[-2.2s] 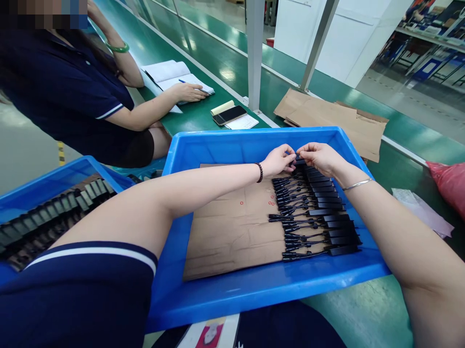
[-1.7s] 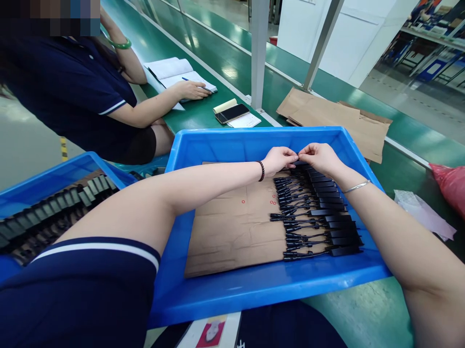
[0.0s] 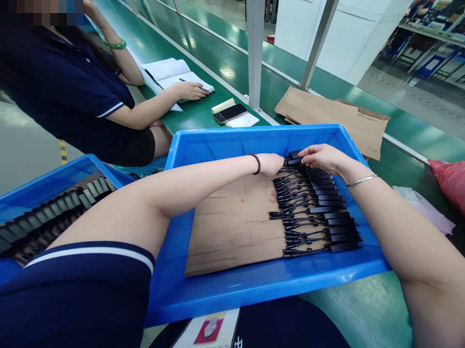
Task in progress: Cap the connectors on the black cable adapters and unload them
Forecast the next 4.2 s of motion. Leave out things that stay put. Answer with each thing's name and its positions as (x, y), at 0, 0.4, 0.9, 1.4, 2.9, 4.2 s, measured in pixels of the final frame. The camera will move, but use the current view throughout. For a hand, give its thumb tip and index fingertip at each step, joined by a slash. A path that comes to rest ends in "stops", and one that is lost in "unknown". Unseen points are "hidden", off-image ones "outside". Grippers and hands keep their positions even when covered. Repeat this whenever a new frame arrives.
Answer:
black cable adapter: (288, 162) (298, 157) (298, 159) (299, 161) (299, 157) (300, 164)
left hand: (274, 172)/(279, 172) (296, 160)/(299, 156) (296, 158)/(294, 157) (297, 163)/(298, 163) (297, 161)/(297, 155) (297, 164)/(298, 163)

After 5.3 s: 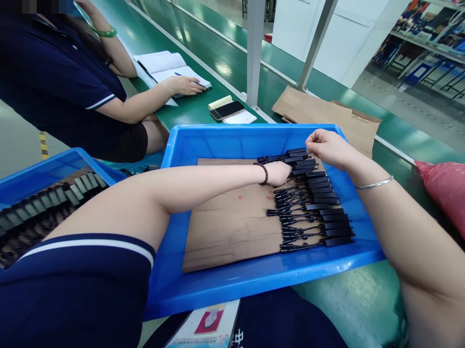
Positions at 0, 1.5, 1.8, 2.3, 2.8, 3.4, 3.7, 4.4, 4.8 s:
black cable adapter: hidden hidden hidden hidden (298, 174) (302, 169) (286, 166) (297, 175) (304, 176)
left hand: (286, 180)/(285, 178) (302, 173)/(301, 173) (301, 167)/(301, 166) (283, 177)/(284, 180) (285, 185)/(284, 184) (302, 168)/(300, 164) (300, 170)/(300, 166) (305, 173)/(299, 172) (304, 177)/(301, 175)
right hand: (309, 148)/(308, 148) (305, 170)/(304, 171) (303, 173)/(304, 172) (306, 173)/(307, 168) (307, 159)/(308, 170) (301, 168)/(305, 166) (303, 164)/(300, 168) (298, 171)/(299, 171) (301, 175)/(303, 176)

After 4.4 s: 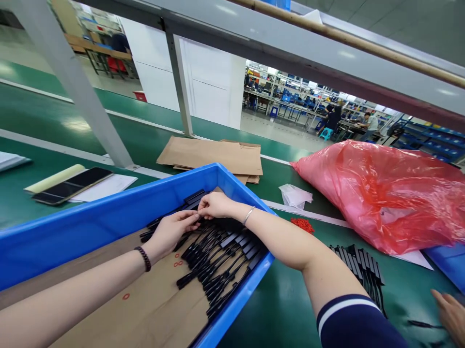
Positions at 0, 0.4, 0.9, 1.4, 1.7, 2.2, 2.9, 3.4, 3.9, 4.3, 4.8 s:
black cable adapter: hidden hidden hidden hidden hidden (200, 227) (199, 228) (201, 230) (196, 217) (205, 220) (204, 220)
left hand: (202, 214)/(202, 214) (204, 218)/(204, 216) (199, 214)/(201, 212) (188, 248)/(192, 249) (190, 254)/(191, 249) (192, 239)/(201, 234) (184, 251)/(191, 250) (189, 252)/(190, 252) (190, 221)/(194, 216) (202, 218)/(202, 215) (202, 217)/(201, 217)
right hand: (198, 215)/(200, 214) (203, 217)/(203, 218) (205, 204)/(207, 207) (206, 206)/(208, 208) (203, 209)/(207, 210) (208, 208)/(205, 207) (206, 210)/(205, 209) (207, 214)/(204, 215) (206, 211)/(201, 210) (201, 213)/(201, 213) (204, 215)/(203, 215)

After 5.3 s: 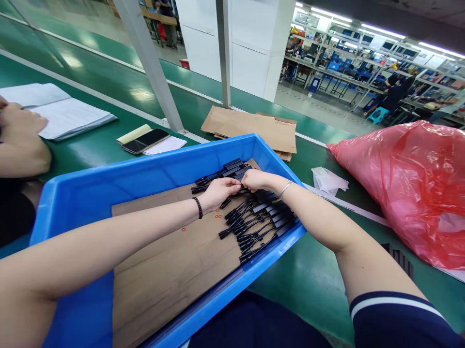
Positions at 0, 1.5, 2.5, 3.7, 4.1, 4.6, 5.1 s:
black cable adapter: hidden (244, 197) (247, 192) (246, 191) (245, 186) hidden hidden
left hand: (246, 188)/(242, 185) (231, 210)/(234, 209) (244, 193)/(244, 188) (247, 188)/(244, 187) (244, 188)/(242, 187) (235, 213)/(234, 212) (234, 212)/(235, 210)
right hand: (244, 187)/(244, 188) (247, 181)/(242, 177) (245, 186)/(242, 186) (247, 187)/(247, 190) (253, 186)/(247, 182) stops

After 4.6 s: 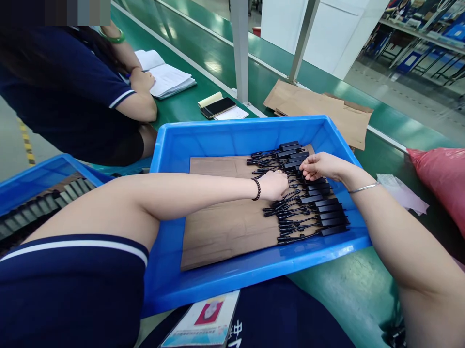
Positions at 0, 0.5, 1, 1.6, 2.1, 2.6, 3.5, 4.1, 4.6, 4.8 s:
black cable adapter: (292, 182) (291, 180) (295, 164) (298, 174) (298, 176) (299, 176) (299, 171) hidden hidden hidden
left hand: (281, 198)/(279, 196) (280, 196)/(280, 194) (292, 174)/(293, 169) (297, 170)/(295, 170) (297, 175)/(298, 175) (297, 175)/(298, 175) (299, 172)/(298, 171) (267, 163)/(272, 157) (264, 157)/(267, 151) (263, 154)/(264, 148)
right hand: (302, 169)/(301, 170) (302, 169)/(299, 169) (301, 169)/(299, 165) (297, 170)/(298, 169) (298, 174)/(300, 174) (299, 174)/(299, 173) (304, 171)/(305, 170) (267, 183)/(270, 186) stops

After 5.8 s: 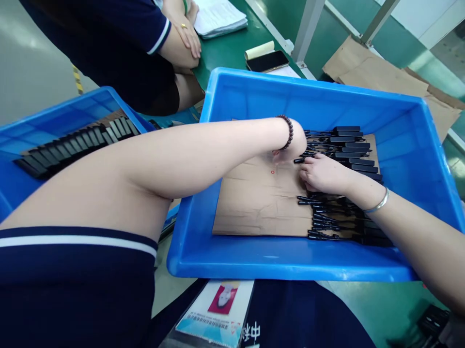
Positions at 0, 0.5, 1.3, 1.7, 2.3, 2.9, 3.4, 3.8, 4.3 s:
black cable adapter: hidden hidden hidden hidden (332, 181) (348, 175) (357, 184) (358, 178) (359, 176)
small red ring: (302, 175) (330, 160) hidden hidden hidden hidden hidden hidden hidden
left hand: (290, 158)/(304, 160) (274, 174)/(280, 174) (312, 156)/(311, 157) (329, 144)/(328, 146) (310, 189)/(314, 188) (336, 176)/(339, 178) (355, 184)/(351, 181) (354, 179)/(356, 173) (355, 174)/(357, 170)
right hand: (306, 181)/(311, 180) (329, 166)/(330, 166) (326, 146)/(326, 150) (331, 142)/(333, 147) (351, 131)/(353, 137) (363, 127)/(364, 134) (367, 126)/(370, 133) stops

